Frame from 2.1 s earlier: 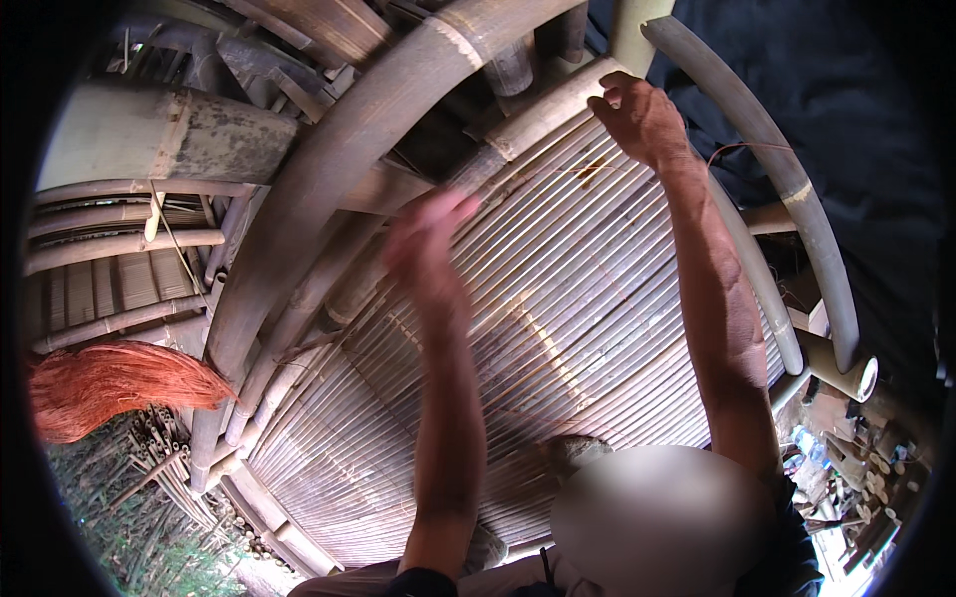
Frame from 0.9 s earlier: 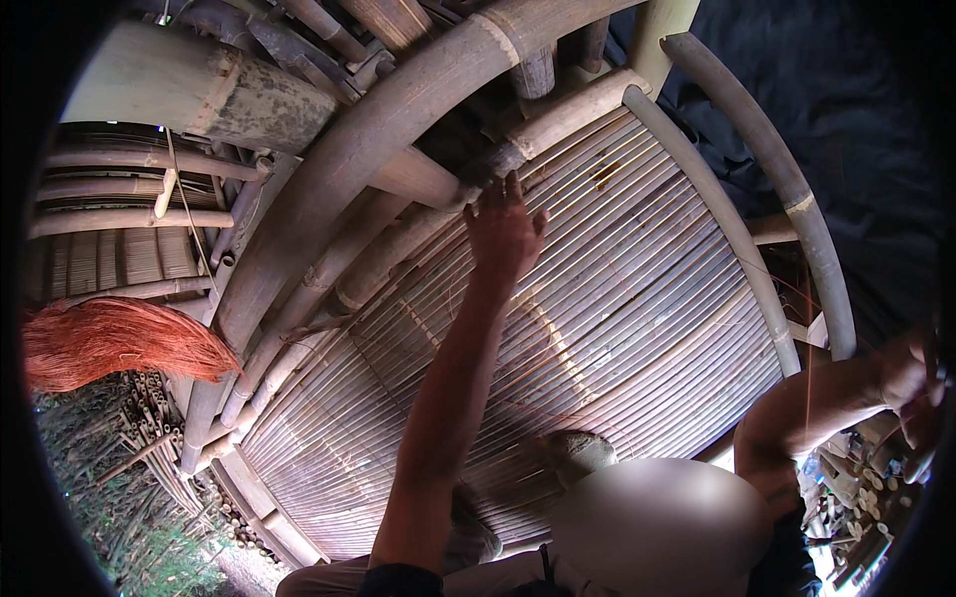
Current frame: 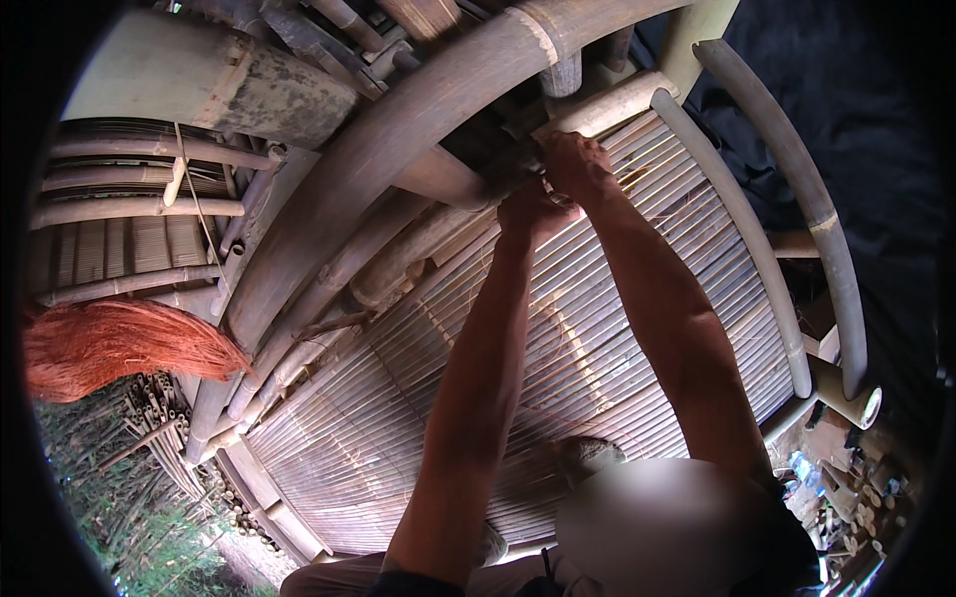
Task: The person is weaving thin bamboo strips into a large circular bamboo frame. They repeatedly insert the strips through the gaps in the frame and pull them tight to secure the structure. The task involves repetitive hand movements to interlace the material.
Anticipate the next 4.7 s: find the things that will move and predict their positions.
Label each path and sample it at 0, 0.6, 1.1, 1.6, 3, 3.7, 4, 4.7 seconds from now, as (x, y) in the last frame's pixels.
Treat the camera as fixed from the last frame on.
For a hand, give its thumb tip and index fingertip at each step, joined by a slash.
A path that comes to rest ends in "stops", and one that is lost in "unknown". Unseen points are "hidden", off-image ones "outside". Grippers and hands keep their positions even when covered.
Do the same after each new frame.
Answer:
thin orange twine strand: (556, 191) (574, 172) (616, 134) (577, 161) (560, 172) (514, 201) (528, 197) (556, 185)
left hand: (580, 211)/(545, 190) (577, 227)/(534, 192) (576, 226)/(530, 187) (577, 226)/(536, 189) (461, 213)/(466, 208) (473, 273)/(452, 282) (494, 241)/(476, 248) (536, 207)/(523, 206)
right hand: (544, 163)/(546, 149) (581, 150)/(576, 144) (694, 74)/(689, 58) (609, 117)/(616, 121) (642, 136)/(651, 123) (544, 158)/(552, 152) (564, 123)/(561, 124) (593, 149)/(575, 137)

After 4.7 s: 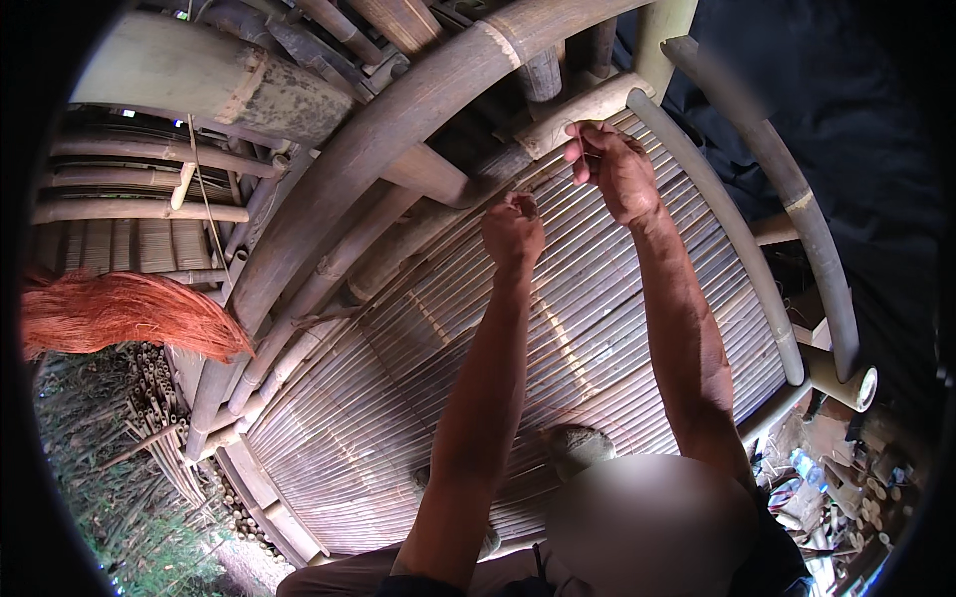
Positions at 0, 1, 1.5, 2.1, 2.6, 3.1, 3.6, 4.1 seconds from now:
thin orange twine strand: (553, 176) (603, 270) (584, 298) hidden hidden hidden hidden hidden
left hand: (535, 199)/(523, 198) (476, 220)/(470, 216) (479, 219)/(477, 221) (489, 227)/(470, 211) (484, 210)/(465, 207) (493, 217)/(480, 205) (480, 231)/(461, 220) (346, 347)/(336, 335)
right hand: (585, 141)/(569, 131) (737, 308)/(745, 285) (699, 370)/(715, 376) (740, 114)/(728, 89) (727, 219)/(726, 206) (694, 252)/(712, 240) (741, 169)/(734, 147) (799, 219)/(793, 170)

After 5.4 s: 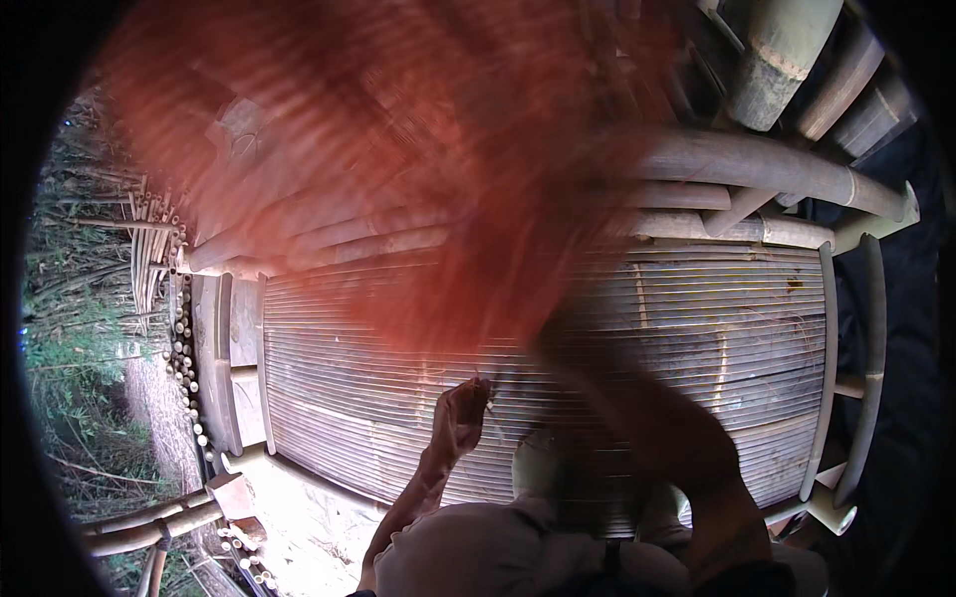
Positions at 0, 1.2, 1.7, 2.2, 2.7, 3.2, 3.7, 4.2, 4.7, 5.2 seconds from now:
thin orange twine strand: hidden hidden (584, 295) (862, 361) (618, 253) (539, 252) (553, 254) (530, 254) (607, 330) (603, 260)
bundle of orange fibers: (418, 149) (515, 93) stops
left hand: (456, 414)/(461, 403) (512, 292)/(507, 271) (531, 260)/(527, 249) (527, 259)/(524, 245) (527, 258)/(529, 245) (536, 252)/(540, 238) (545, 246)/(536, 236) (502, 263)/(503, 261) (529, 261)/(526, 248) (538, 259)/(536, 246)
right hand: (386, 337)/(377, 323) (569, 288)/(583, 276) (634, 332)/(647, 337) unknown

